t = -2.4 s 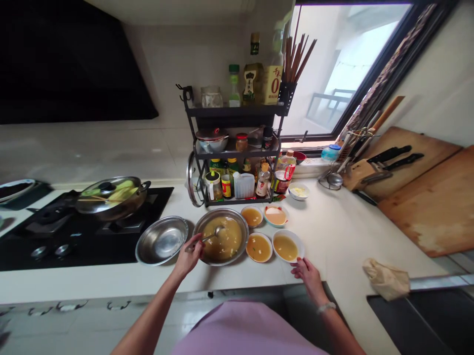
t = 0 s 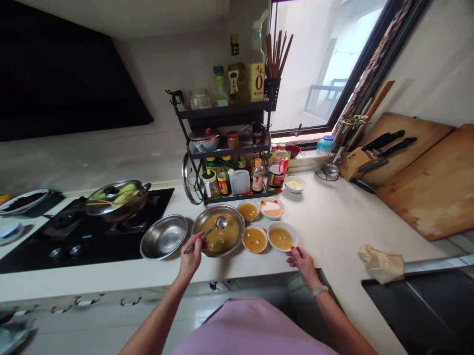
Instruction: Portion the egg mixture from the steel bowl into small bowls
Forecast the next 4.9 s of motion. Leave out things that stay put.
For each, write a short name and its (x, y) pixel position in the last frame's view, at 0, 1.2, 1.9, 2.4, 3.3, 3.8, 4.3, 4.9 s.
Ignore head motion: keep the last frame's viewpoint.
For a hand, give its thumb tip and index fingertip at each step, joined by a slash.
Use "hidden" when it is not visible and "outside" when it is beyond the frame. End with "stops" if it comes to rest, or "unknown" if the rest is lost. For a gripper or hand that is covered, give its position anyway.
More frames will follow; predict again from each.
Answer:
steel ladle with dark handle: (210, 231) (217, 234) (265, 233) (219, 223) (207, 235) (224, 231) (263, 234) (219, 228)
left hand: (203, 236)/(206, 234) (203, 234)/(207, 233) (258, 237)/(264, 235) (211, 230)/(215, 227) (193, 238)/(197, 236) (211, 231)/(214, 230) (256, 235)/(260, 234) (214, 237)/(218, 233)

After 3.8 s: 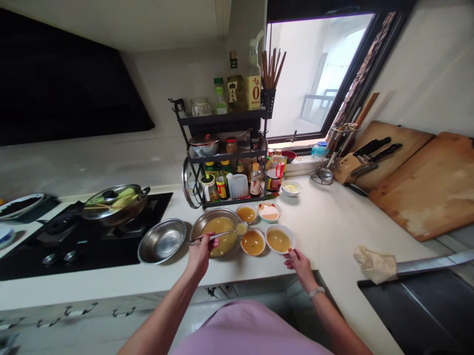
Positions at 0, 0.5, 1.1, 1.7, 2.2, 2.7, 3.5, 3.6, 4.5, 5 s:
steel ladle with dark handle: (224, 233) (262, 236) (219, 231) (212, 243) (212, 241) (245, 232) (214, 231) (208, 236) (208, 244) (231, 235)
left hand: (211, 233)/(214, 233) (254, 236)/(258, 236) (214, 239)/(217, 236) (199, 244)/(202, 243) (198, 243)/(201, 241) (235, 231)/(237, 230) (206, 236)/(208, 233) (201, 240)/(202, 237) (194, 245)/(197, 244) (219, 234)/(222, 234)

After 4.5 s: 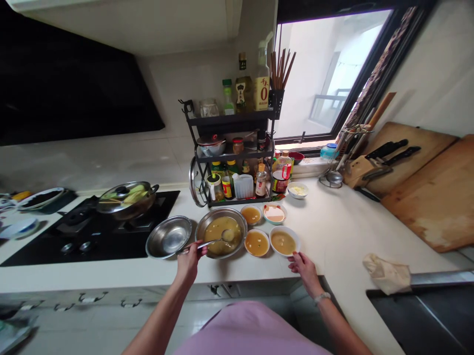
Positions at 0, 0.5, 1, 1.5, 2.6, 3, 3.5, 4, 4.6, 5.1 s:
steel ladle with dark handle: (213, 242) (235, 235) (270, 237) (233, 227) (216, 243) (226, 237) (264, 235) (259, 237) (218, 246) (219, 247)
left hand: (199, 243)/(202, 241) (224, 232)/(226, 233) (265, 239)/(269, 238) (223, 235)/(226, 232) (203, 245)/(206, 243) (212, 237)/(215, 237) (256, 233)/(258, 233) (255, 259)/(260, 249) (220, 249)/(218, 247) (227, 271)/(233, 254)
right hand: (293, 252)/(291, 255) (293, 251)/(291, 255) (294, 252)/(291, 254) (293, 252)/(291, 254) (293, 252)/(291, 255) (294, 252)/(292, 255) (293, 252)/(292, 254) (297, 253)/(293, 253) (271, 264)/(270, 256) (221, 260)/(226, 246)

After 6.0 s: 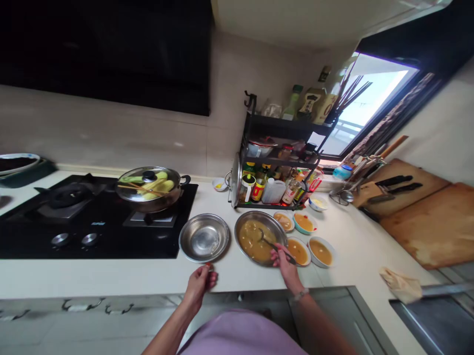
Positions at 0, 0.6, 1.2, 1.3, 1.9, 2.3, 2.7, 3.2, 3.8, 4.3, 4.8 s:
steel ladle with dark handle: (273, 245) (271, 243) (244, 236) (242, 238) (271, 236) (269, 238) (263, 233) (250, 239) (264, 246) (268, 242) (255, 236)
left hand: (213, 263)/(212, 269) (191, 255)/(187, 253) (197, 256)/(184, 251) (199, 256)/(185, 251) (202, 255)/(188, 250) stops
right hand: (278, 249)/(275, 245) (285, 244)/(280, 243) (258, 237)/(252, 236) (253, 240)/(246, 238) (276, 243)/(273, 238) (281, 239)/(279, 239) (276, 236)/(273, 235) (261, 253)/(255, 247) (278, 247)/(276, 246) (280, 242)/(279, 242) (270, 238)/(266, 237)

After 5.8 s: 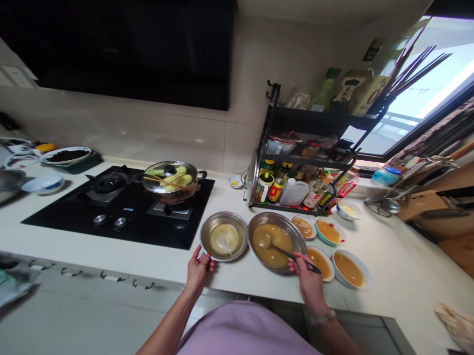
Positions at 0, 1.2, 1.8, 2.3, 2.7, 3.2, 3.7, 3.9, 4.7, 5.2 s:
steel ladle with dark handle: (284, 251) (254, 244) (287, 246) (285, 246) (277, 242) (254, 246) (280, 250) (278, 250) (283, 245) (254, 244)
right hand: (297, 256)/(294, 254) (267, 254)/(262, 248) (294, 255)/(292, 250) (300, 250)/(298, 250) (295, 246)/(291, 245) (267, 262)/(261, 255) (289, 256)/(287, 252) (293, 253)/(291, 253) (300, 249)/(297, 249) (269, 250)/(265, 246)

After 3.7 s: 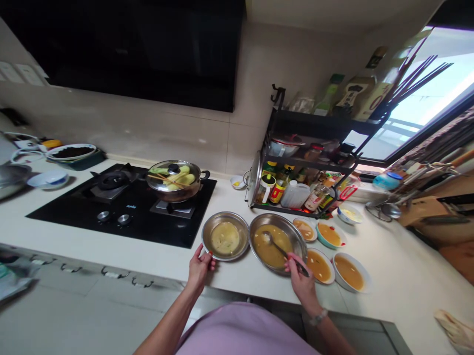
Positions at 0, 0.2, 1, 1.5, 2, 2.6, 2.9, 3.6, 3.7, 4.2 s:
steel ladle with dark handle: (281, 250) (279, 251) (284, 246) (256, 243) (283, 241) (287, 251) (288, 250) (259, 246) (259, 246) (289, 252)
right hand: (290, 257)/(288, 253) (295, 254)/(292, 254) (301, 251)/(299, 250) (271, 250)/(266, 246) (293, 253)/(289, 248) (302, 255)/(300, 255) (305, 254)/(303, 254) (273, 257)/(268, 251) (272, 261)/(266, 255) (298, 260)/(296, 256)

